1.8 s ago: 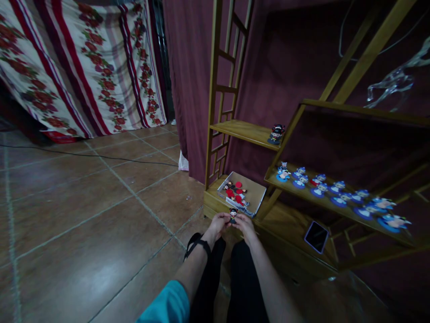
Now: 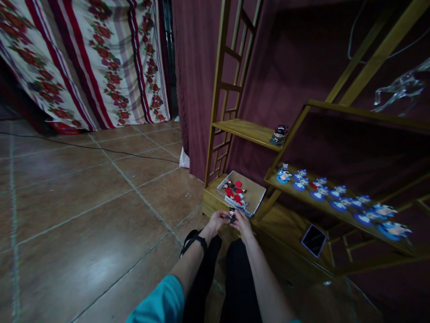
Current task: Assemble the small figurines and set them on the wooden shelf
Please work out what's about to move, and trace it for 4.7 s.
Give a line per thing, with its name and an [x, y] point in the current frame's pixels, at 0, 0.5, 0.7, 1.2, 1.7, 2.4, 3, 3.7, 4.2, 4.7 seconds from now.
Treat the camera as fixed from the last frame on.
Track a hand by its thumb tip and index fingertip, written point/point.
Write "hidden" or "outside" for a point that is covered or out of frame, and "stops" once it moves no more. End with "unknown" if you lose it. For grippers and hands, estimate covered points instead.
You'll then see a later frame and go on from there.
right hand: [237, 211]/[234, 210] [236, 210]/[233, 210] [236, 210]/[234, 210] [232, 216]/[233, 212] [231, 218]/[233, 213] [230, 216]/[232, 214] [230, 216]/[231, 215] [231, 216]/[231, 215] stops

